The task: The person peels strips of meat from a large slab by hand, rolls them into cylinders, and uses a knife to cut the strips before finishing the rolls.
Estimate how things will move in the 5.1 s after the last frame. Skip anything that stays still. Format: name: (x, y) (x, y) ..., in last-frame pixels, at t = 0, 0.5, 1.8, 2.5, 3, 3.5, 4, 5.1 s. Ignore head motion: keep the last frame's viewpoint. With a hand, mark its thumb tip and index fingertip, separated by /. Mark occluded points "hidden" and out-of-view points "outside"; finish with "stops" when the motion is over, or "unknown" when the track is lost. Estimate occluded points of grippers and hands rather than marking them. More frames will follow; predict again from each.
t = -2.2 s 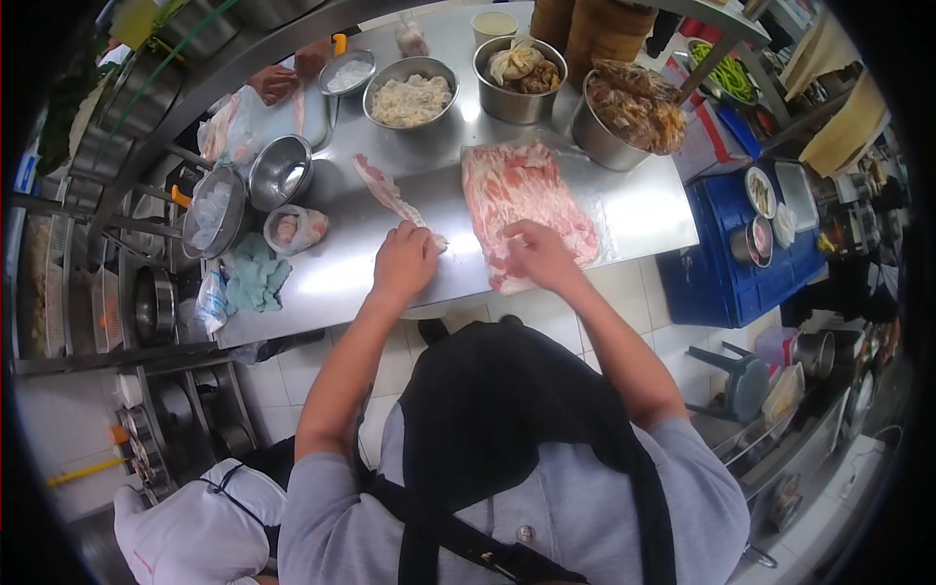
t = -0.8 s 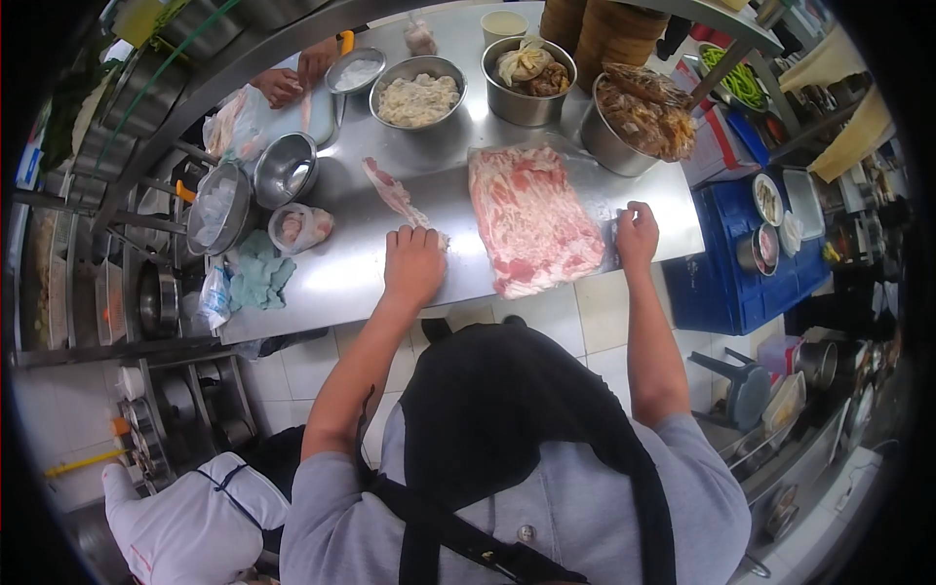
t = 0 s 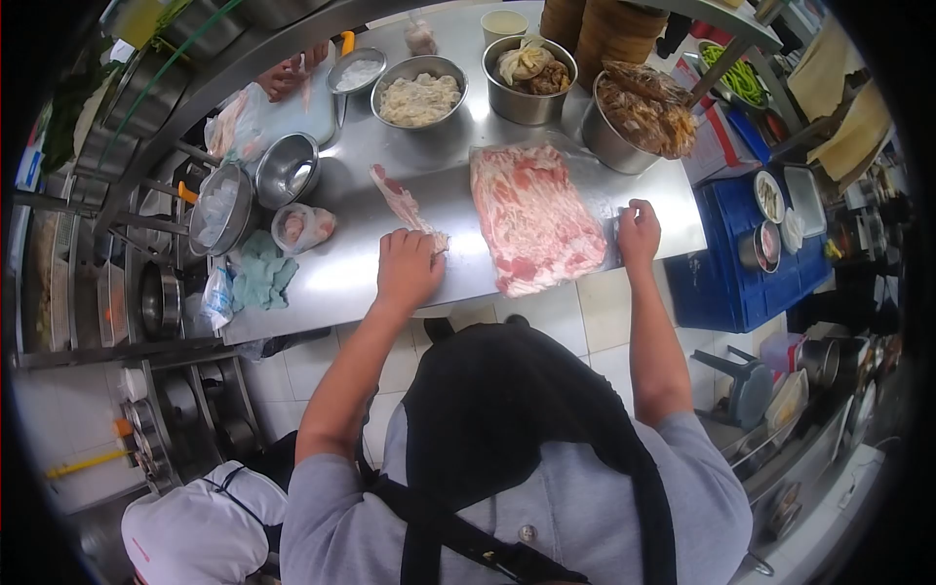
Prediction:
thin pork strip (small roll): (407, 209) (409, 213) (410, 217) (418, 233) (417, 234) (421, 240) (429, 259) (434, 270)
left hand: (435, 255)/(429, 238) (439, 266)/(433, 255) (422, 249)/(421, 233) (429, 269)/(427, 254) (431, 270)/(424, 257) (427, 275)/(423, 258) (431, 268)/(426, 257) (432, 284)/(431, 264)

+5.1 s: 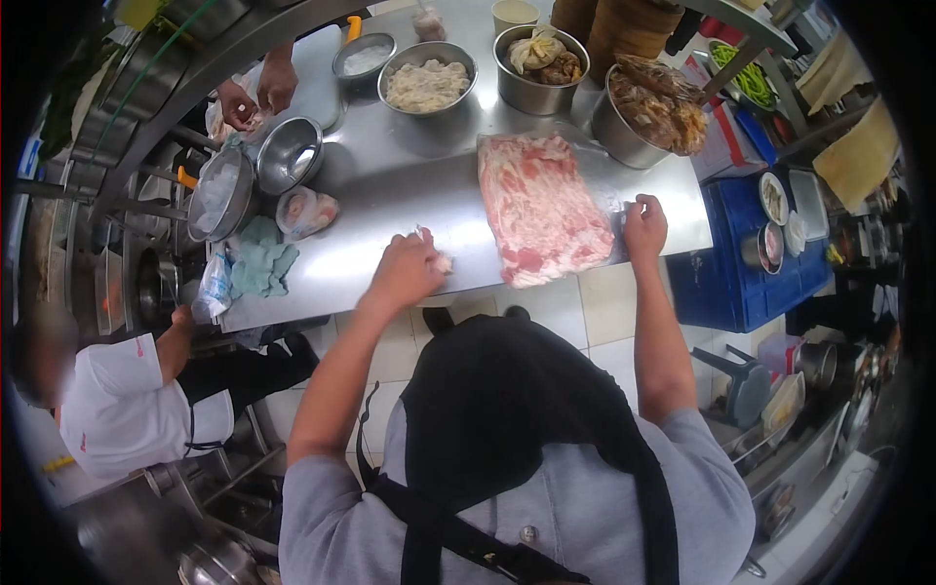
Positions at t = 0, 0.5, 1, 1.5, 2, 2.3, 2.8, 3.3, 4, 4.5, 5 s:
thin pork strip (small roll): (439, 259) (441, 256) (442, 251) (436, 240) (438, 180) stops
large slab of sliced pork belly: (543, 209) (543, 209) (543, 209) (543, 209) (543, 209) (547, 218) (542, 217) (531, 221) (527, 221) stops
long thin pork strip: hidden hidden hidden hidden hidden hidden hidden hidden (556, 235) (545, 210) (562, 234)
left hand: (436, 273)/(435, 253) (439, 264)/(432, 247) (440, 259)/(431, 247) (430, 249)/(427, 235) (439, 191)/(438, 172) (570, 199)/(590, 183) (559, 197)/(570, 193) (516, 203)/(526, 198) (532, 200)/(536, 193) (531, 189)/(545, 182) (545, 226)/(557, 220)
right hand: (638, 203)/(638, 198) (637, 202)/(638, 197) (635, 204)/(636, 199) (636, 203)/(638, 198) (634, 207)/(636, 201) (605, 243)/(612, 241) (588, 239)/(591, 239) (554, 281)/(558, 266) (575, 262)/(579, 251) (548, 229)/(557, 219) (559, 251)/(574, 245)

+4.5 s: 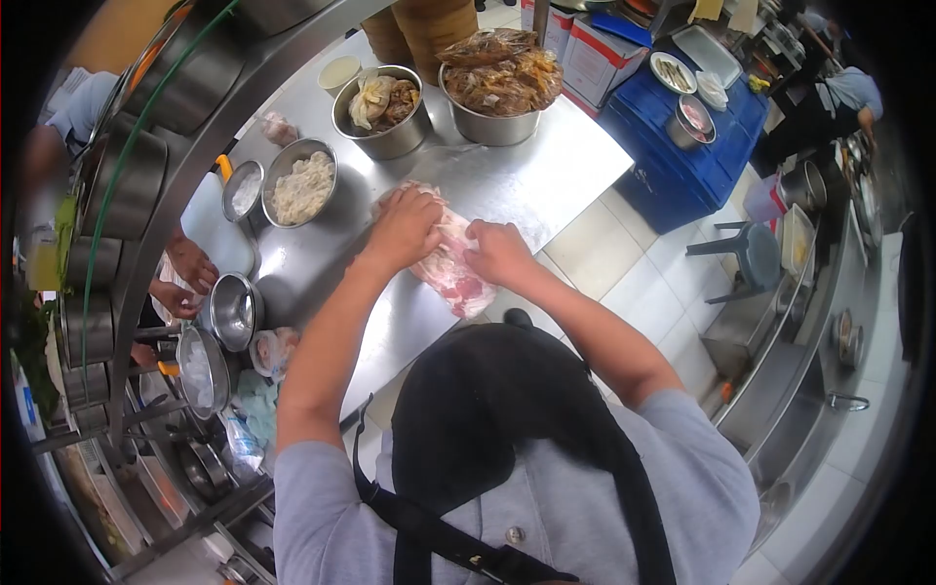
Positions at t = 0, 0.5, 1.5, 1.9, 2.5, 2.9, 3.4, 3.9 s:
long thin pork strip: (455, 238) (480, 249) (457, 225) (354, 214) (273, 259) (236, 267) (308, 326) (306, 329)
left hand: (431, 229)/(438, 215) (462, 253)/(469, 241) (436, 212)/(431, 209) (366, 211)/(370, 190) (353, 278)/(359, 271) (259, 271)/(259, 270) (330, 330)/(330, 315) (383, 374)/(385, 358)
right hand: (467, 252)/(471, 238) (488, 265)/(499, 251) (484, 226)/(485, 239) (405, 176)/(400, 185) (283, 166)/(294, 178) (242, 229)/(258, 221) (403, 344)/(400, 342) (419, 354)/(415, 348)

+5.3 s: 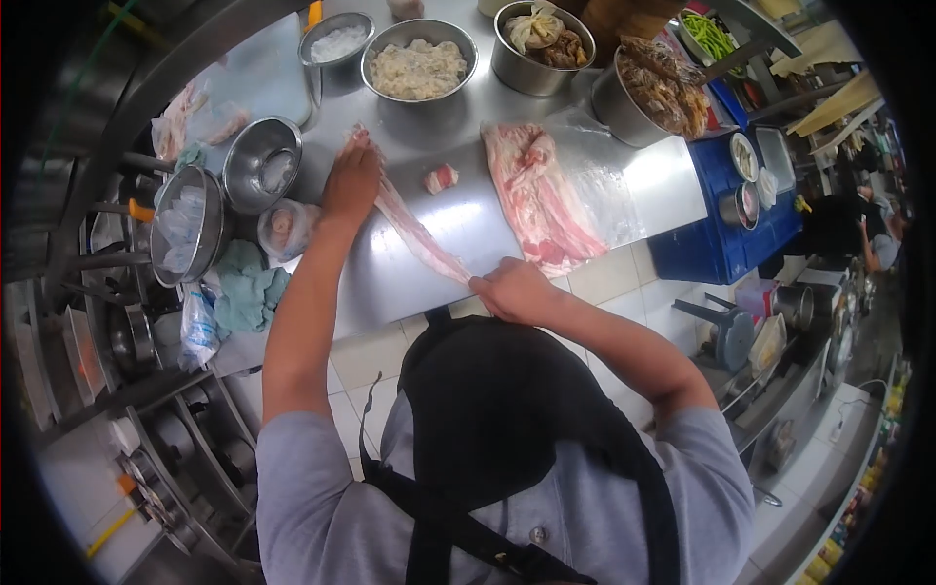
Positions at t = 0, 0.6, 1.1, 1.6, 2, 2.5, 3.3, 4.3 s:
thin pork strip (small roll): (440, 178) (440, 178) (440, 178) (440, 178) (449, 175) (428, 161) hidden (399, 225)
left hand: (374, 161)/(373, 147) (437, 280)/(449, 266) (455, 318)/(461, 301) (434, 217)/(427, 194) (446, 184)/(446, 166) (426, 153)/(436, 142) (333, 38)/(336, 35) (405, 229)/(405, 208)
right hand: (492, 294)/(484, 289) (481, 300)/(477, 290) (489, 301)/(475, 290) (477, 303)/(461, 287) (483, 304)/(466, 288) (479, 292)/(472, 280) (453, 250)/(459, 244) (475, 299)/(475, 292)

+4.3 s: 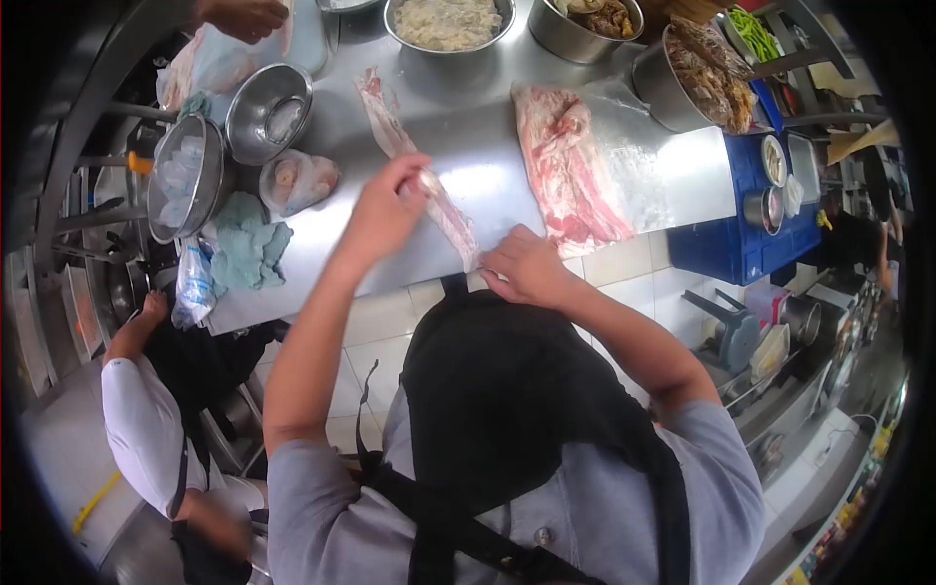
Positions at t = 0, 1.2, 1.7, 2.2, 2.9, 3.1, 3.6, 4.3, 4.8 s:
thin pork strip (small roll): (414, 184) (462, 238) hidden hidden hidden hidden hidden hidden hidden
long thin pork strip: (423, 178) (413, 168) (407, 159) (401, 151) (406, 155) (403, 152) (406, 155) (404, 148) (403, 144)
left hand: (420, 189)/(422, 166) (453, 266)/(452, 258) (435, 226)/(433, 219) (455, 245)/(452, 226) (447, 232)/(445, 210) (438, 216)/(432, 194) (451, 231)/(448, 214) (440, 213)/(444, 202) (430, 208)/(428, 187)
right hand: (489, 271)/(490, 264) (493, 273)/(495, 268) (466, 226)/(464, 217) (450, 203)/(454, 200) (470, 213)/(464, 199) (469, 203)/(461, 181) (484, 205)/(476, 187) (488, 207)/(480, 189) (492, 210)/(484, 193)

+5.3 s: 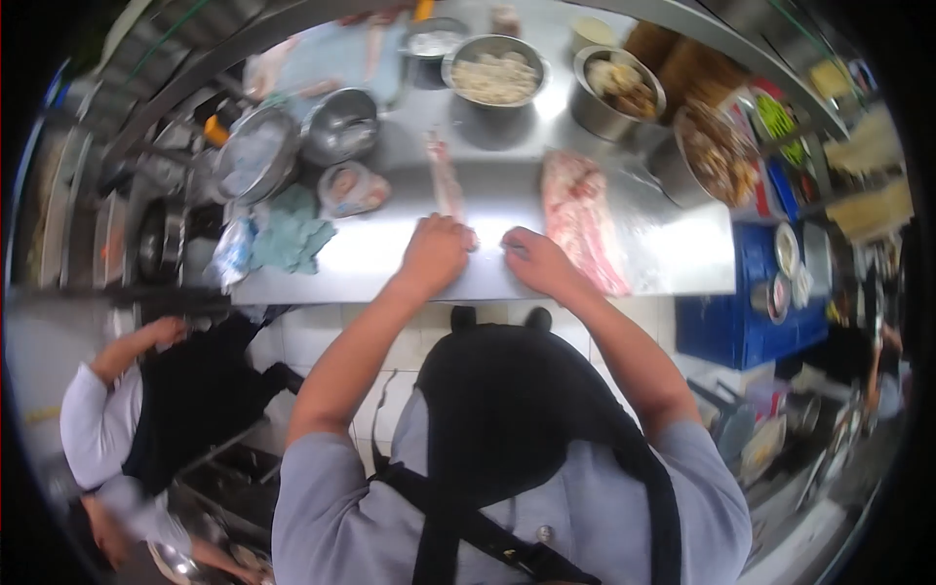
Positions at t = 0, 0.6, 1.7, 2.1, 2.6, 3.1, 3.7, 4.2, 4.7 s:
black-handled knife: hidden hidden (232, 276) (486, 226) (512, 202) (502, 224) (493, 218) (506, 218) (523, 216)
left hand: (463, 246)/(465, 243) (218, 222)/(210, 224) (178, 322)/(187, 301) (475, 272)/(457, 235) (461, 242)/(462, 234) (450, 252)/(450, 229) (442, 228)/(445, 214) (437, 227)/(441, 212) unknown
right hand: (509, 254)/(505, 241) (526, 247)/(530, 251) (337, 307)/(327, 301) (497, 198)/(484, 209) (551, 221)/(537, 201) (547, 227)/(537, 219) (535, 214)/(523, 208) (551, 212)/(544, 206) (570, 213)/(560, 208)

